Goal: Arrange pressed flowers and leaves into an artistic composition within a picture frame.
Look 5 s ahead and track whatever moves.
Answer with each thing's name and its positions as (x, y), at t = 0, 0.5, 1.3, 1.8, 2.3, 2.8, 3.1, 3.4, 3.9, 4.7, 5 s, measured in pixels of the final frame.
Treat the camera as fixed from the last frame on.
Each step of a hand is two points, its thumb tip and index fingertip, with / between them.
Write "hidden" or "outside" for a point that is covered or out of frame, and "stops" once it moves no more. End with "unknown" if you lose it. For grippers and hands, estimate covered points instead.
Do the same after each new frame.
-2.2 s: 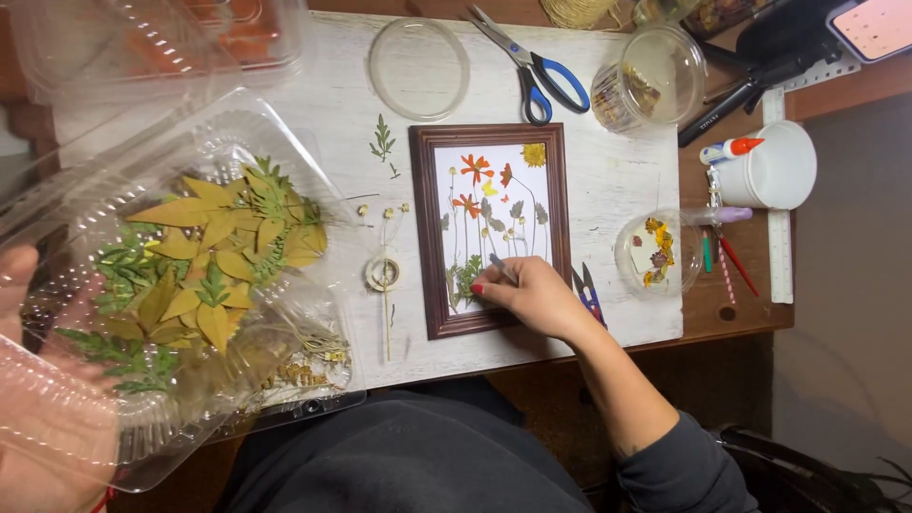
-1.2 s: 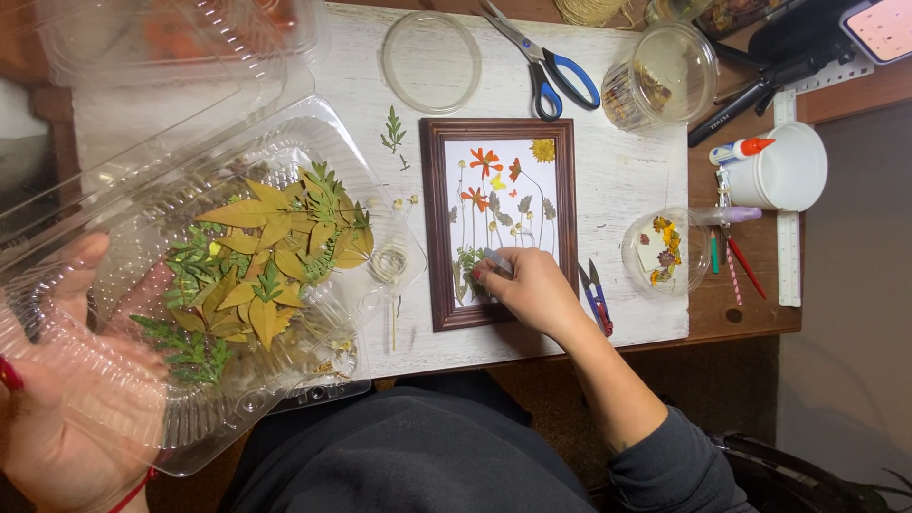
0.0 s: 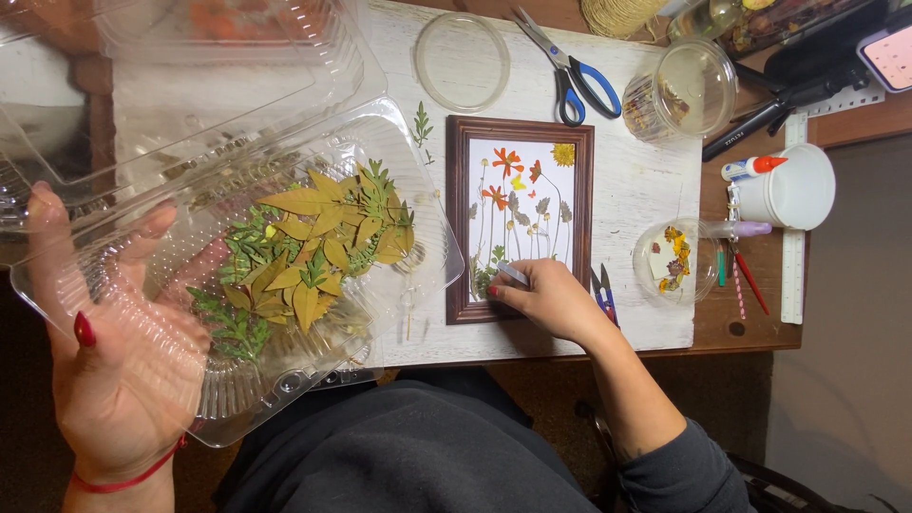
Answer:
metal tweezers: (512, 272) (510, 271) (508, 253) (507, 244) (509, 228) (503, 228) (503, 233) (517, 252) (512, 286) (504, 340) (512, 340)
small green fern sprig: (493, 265) (492, 267) (487, 263) (480, 281) (477, 261) stops
left hand: (95, 328)/(47, 218) (94, 333)/(52, 216) (83, 331)/(44, 223) (87, 324)/(48, 202) (69, 332)/(32, 215) (85, 334)/(42, 218) (88, 331)/(50, 214) (85, 335)/(41, 211) (114, 316)/(72, 202) (88, 330)/(50, 212) (100, 324)/(66, 211)
right hand: (497, 292)/(498, 289) (494, 290)/(502, 289) (490, 272)/(498, 268) (494, 266)/(495, 263) (489, 246)/(492, 243) (485, 244)/(493, 240) (484, 246)/(493, 243) (502, 260)/(500, 251) (491, 319)/(482, 292) (482, 337)/(518, 322) (488, 331)/(520, 319)

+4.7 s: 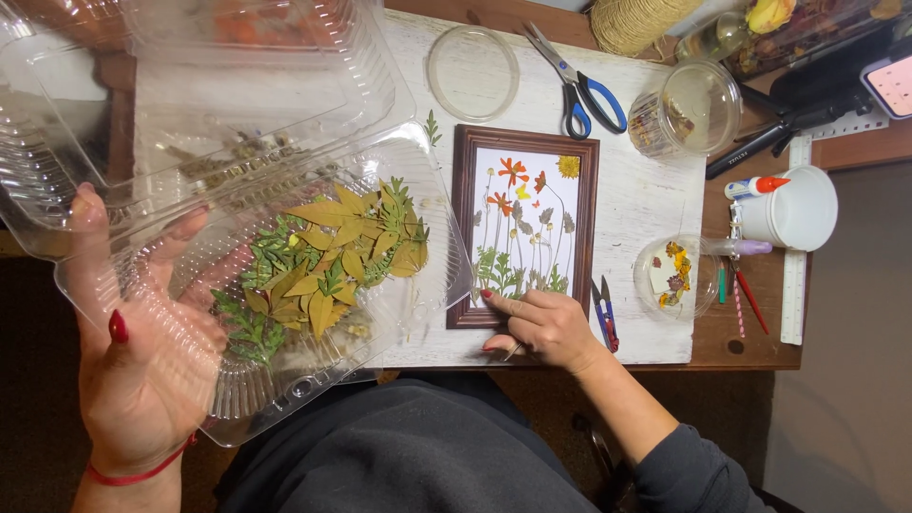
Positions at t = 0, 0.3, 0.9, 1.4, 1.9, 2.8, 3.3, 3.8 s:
clear plastic clamshell container of pressed leaves: (271, 232) (274, 233) (274, 235) (323, 141) (300, 22) (469, 49) (484, 53) (492, 25)
metal tweezers: (510, 349) (518, 349) (583, 229) (525, 176) hidden hidden hidden hidden
left hand: (122, 322)/(87, 207) (133, 317)/(102, 207) (119, 312)/(87, 198) (233, 216)/(173, 141) (268, 119)/(200, 77) (439, 106)/(400, 60) (463, 125)/(444, 107) (438, 173)/(432, 150)
right hand: (489, 346)/(524, 331) (494, 340)/(526, 328) (555, 225)/(540, 233) (499, 177)/(487, 148) outside outside outside (636, 119)/(614, 136)

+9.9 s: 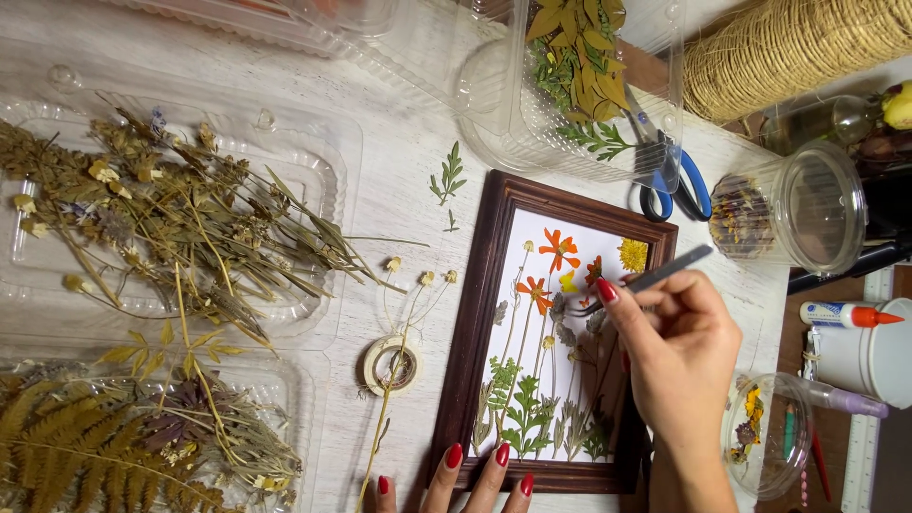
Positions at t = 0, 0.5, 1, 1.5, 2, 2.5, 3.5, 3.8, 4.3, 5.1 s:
metal tweezers: (641, 282) (601, 248) (597, 314) (552, 311) (558, 309) (557, 300) (545, 258) (544, 260) (546, 256) (565, 253)
right hand: (619, 291)/(640, 286) (580, 265)/(598, 263) (577, 335)/(595, 338) (534, 340)/(548, 334) (546, 335)/(555, 328) (543, 326)/(553, 319) (532, 277)/(546, 273) (531, 282)/(542, 277) (534, 277)/(544, 273) (549, 279)/(564, 275)

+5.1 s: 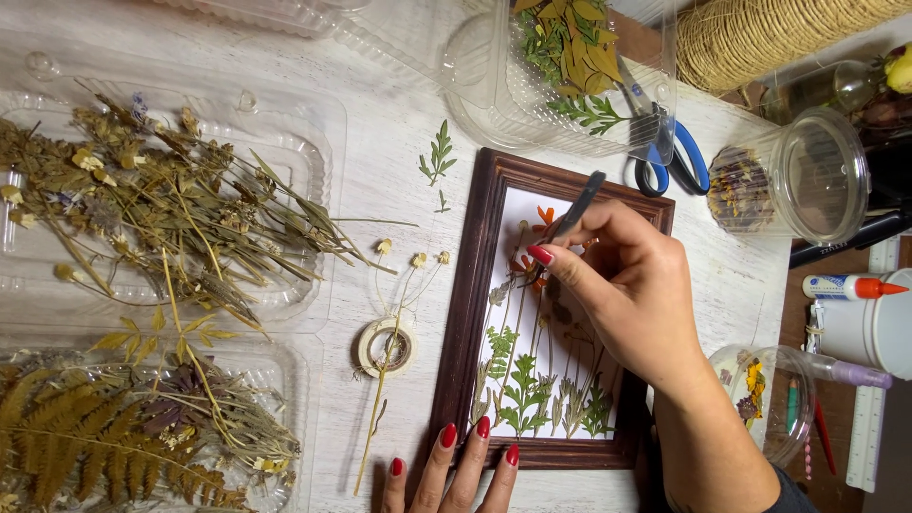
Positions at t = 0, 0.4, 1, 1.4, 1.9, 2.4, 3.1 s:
metal tweezers: (561, 228) (538, 257) (561, 273) (543, 275) (545, 281) (528, 292) (606, 284)
small green fern sprig: (500, 351) (500, 351) (500, 351) (501, 350) (502, 365) (496, 370) (494, 373)
right hand: (545, 255)/(561, 251) (525, 283)/(541, 280) (551, 300)/(564, 294) (529, 304)/(548, 299) (536, 309)/(540, 302) (522, 317)/(523, 311) (586, 317)/(594, 311)

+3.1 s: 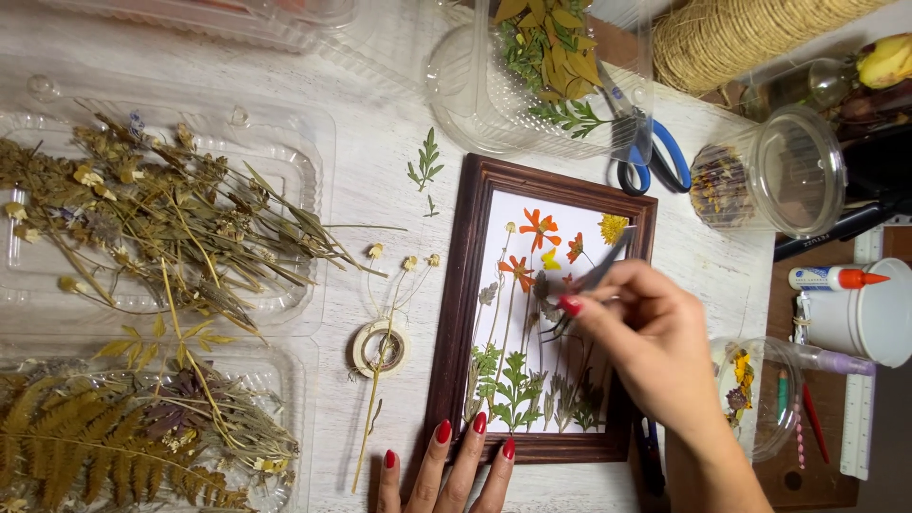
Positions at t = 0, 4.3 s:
metal tweezers: (591, 279) (608, 8)
right hand: (573, 312)/(581, 306) (604, 42)/(635, 20)

